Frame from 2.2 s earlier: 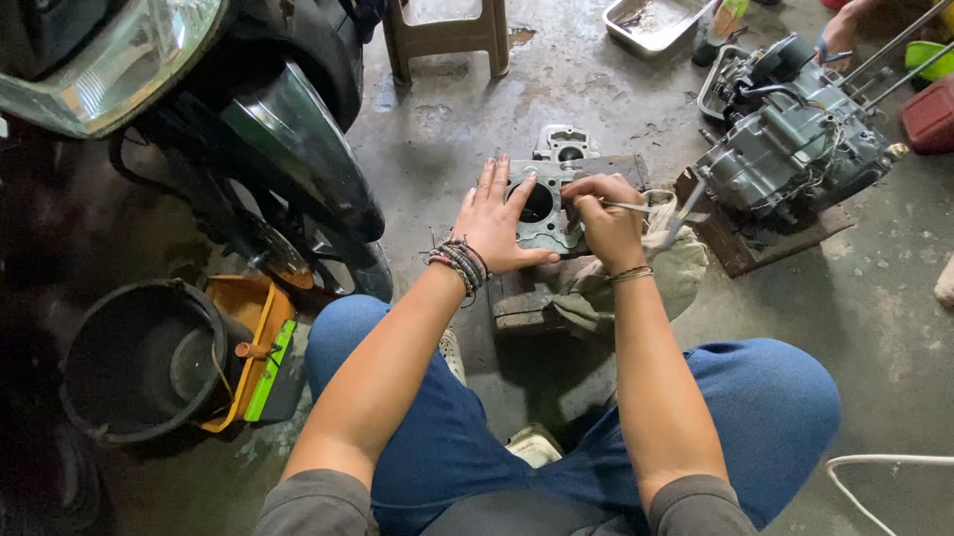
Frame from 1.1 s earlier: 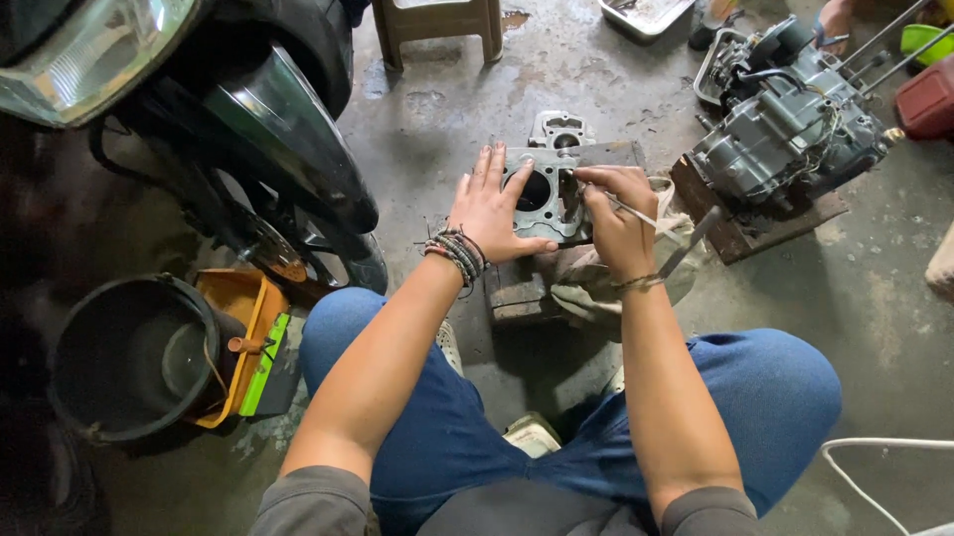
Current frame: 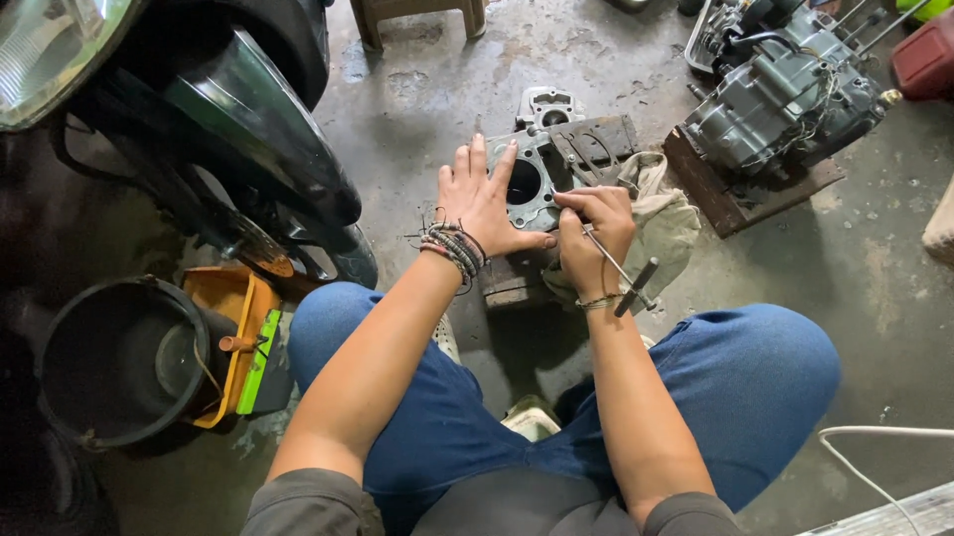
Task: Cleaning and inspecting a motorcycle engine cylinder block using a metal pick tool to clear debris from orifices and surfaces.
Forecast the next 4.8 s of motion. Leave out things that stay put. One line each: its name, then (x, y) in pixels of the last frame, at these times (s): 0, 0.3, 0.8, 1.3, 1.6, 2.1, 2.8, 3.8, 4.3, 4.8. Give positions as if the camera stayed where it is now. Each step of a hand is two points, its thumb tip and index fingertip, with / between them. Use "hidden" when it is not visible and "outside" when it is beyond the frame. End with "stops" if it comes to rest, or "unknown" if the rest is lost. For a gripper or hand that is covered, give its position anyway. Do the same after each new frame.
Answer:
T-handle metal pick tool: (611, 261) (594, 261) (586, 259) (597, 257) (598, 255) (609, 252) (611, 248) (601, 244) (631, 241) (621, 236)

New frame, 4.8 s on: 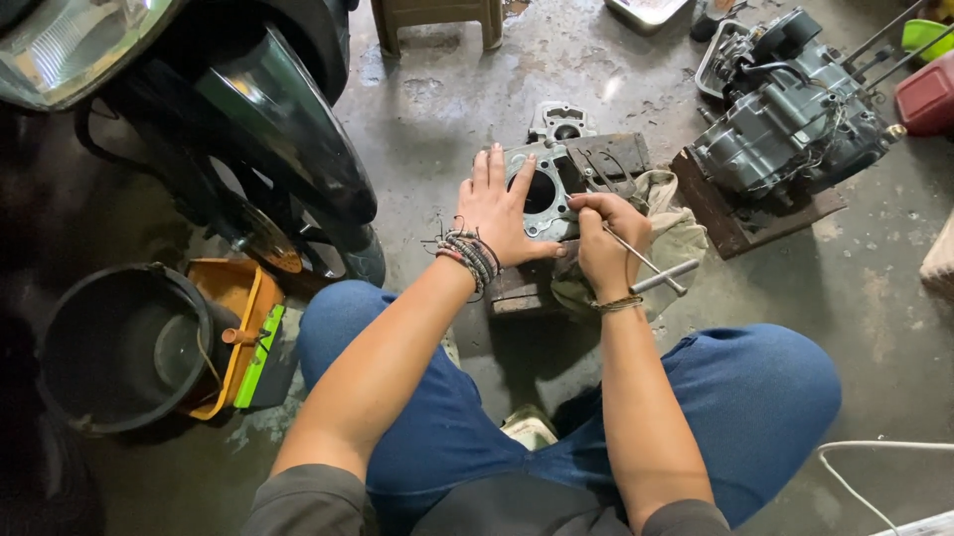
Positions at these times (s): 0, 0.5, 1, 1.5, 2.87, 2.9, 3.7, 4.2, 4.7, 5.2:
T-handle metal pick tool: (634, 250) (639, 245) (642, 245) (618, 248) (635, 226) stops
right hand: (588, 212)/(570, 207) (594, 211)/(573, 204) (595, 211)/(575, 204) (580, 205)/(564, 194) stops

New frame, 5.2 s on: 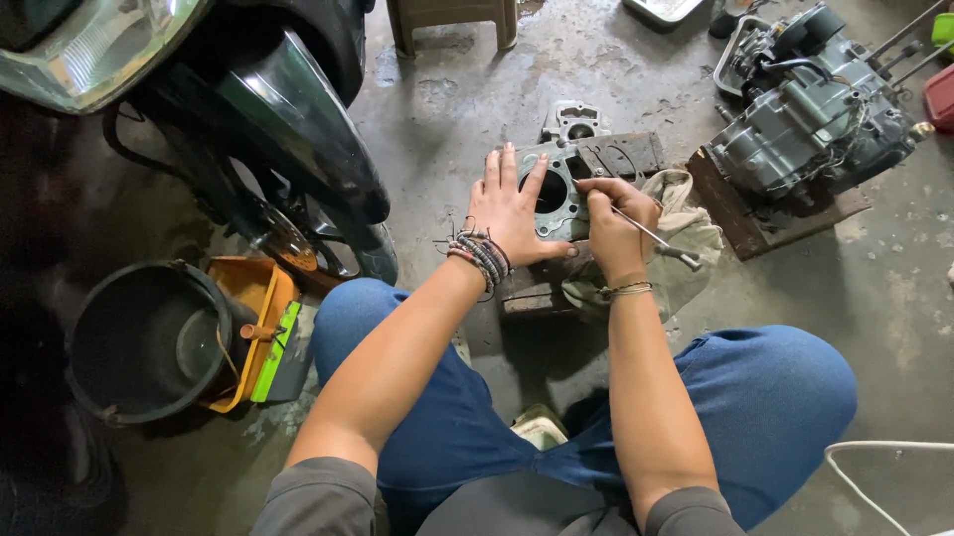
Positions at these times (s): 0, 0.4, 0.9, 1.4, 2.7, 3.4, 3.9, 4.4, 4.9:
T-handle metal pick tool: (642, 228) (639, 235) (632, 232) (621, 236) (651, 226) (576, 261) (615, 222) (616, 234) (601, 232)
left hand: (565, 252)/(541, 153) (565, 252)/(541, 153) (564, 251)/(540, 155) (564, 251)/(540, 155) (570, 183)/(563, 182) (564, 185)/(557, 180) (531, 168)/(506, 150) (502, 187)/(483, 192) (500, 187)/(486, 197)
right hand: (596, 195)/(580, 186) (593, 198)/(577, 189) (587, 194)/(574, 181) (584, 194)/(571, 180) (612, 207)/(605, 186) (577, 246)/(568, 205) (607, 224)/(591, 222) (592, 244)/(599, 242) (580, 248)/(586, 255)

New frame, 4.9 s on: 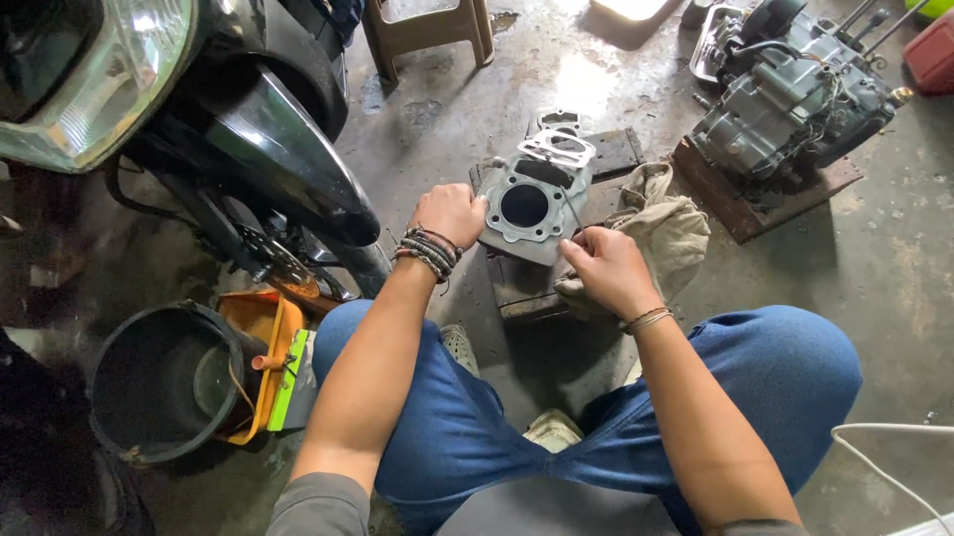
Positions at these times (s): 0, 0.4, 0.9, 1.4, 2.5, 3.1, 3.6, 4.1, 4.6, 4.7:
grey metal engine cylinder block: (529, 207) (540, 214) (545, 214) stops
T-handle metal pick tool: (581, 232) (615, 221) (620, 200) (609, 206) (591, 256) (562, 250) (570, 247) (568, 245) (559, 249) (568, 239)
left hand: (481, 199)/(469, 211) (508, 237)/(486, 270) (523, 256)/(507, 274) (507, 252)/(477, 220) (556, 215)/(532, 211) (503, 214)/(475, 224) stops
right hand: (563, 249)/(570, 256) (590, 229)/(598, 231) (602, 204)/(604, 208) (618, 223)/(610, 200) (596, 285)/(583, 250) (593, 282)/(573, 251) (600, 284)/(574, 248) (599, 282)/(575, 246) (593, 284)/(567, 253) (602, 282)/(578, 244)

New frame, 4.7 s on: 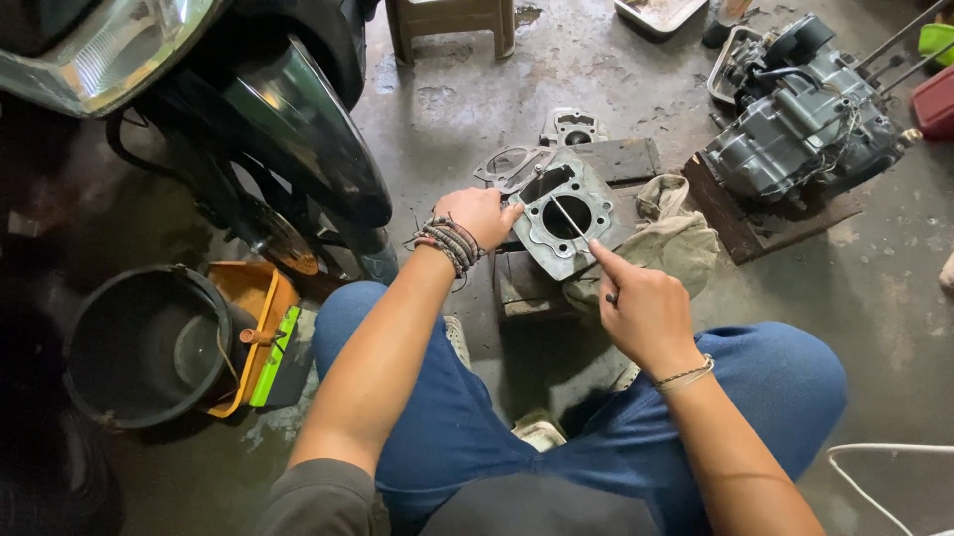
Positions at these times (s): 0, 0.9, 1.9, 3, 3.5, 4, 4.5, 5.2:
right hand: (614, 285)/(593, 245) (608, 293)/(583, 256) (600, 299)/(579, 254) (610, 288)/(586, 248) (613, 286)/(592, 245) (612, 289)/(590, 249) (606, 284)/(583, 250) (623, 281)/(603, 237)

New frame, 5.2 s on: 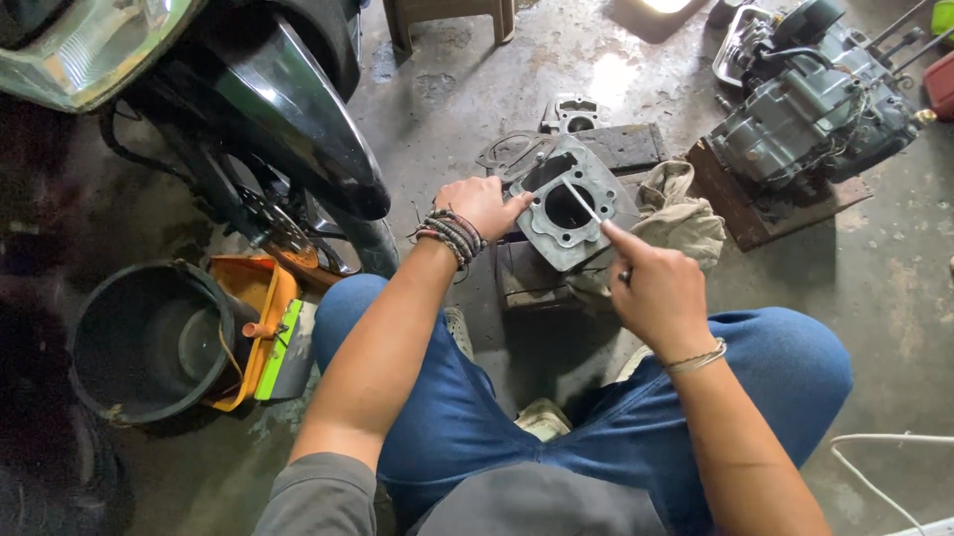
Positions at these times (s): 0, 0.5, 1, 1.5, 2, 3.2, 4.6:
T-handle metal pick tool: (599, 222) (599, 223) (577, 242) (602, 227) (610, 218) (592, 234) (587, 238)
left hand: (526, 196)/(490, 201) (524, 196)/(489, 202) (523, 195)/(488, 202) (524, 194)/(488, 201) (524, 193)/(488, 201) (534, 217)/(488, 206) (541, 212)/(492, 202)
right hand: (624, 270)/(602, 226) (627, 274)/(605, 226) (614, 282)/(586, 245) (634, 264)/(607, 227) (636, 259)/(612, 220) (622, 271)/(597, 238) (615, 278)/(591, 243)

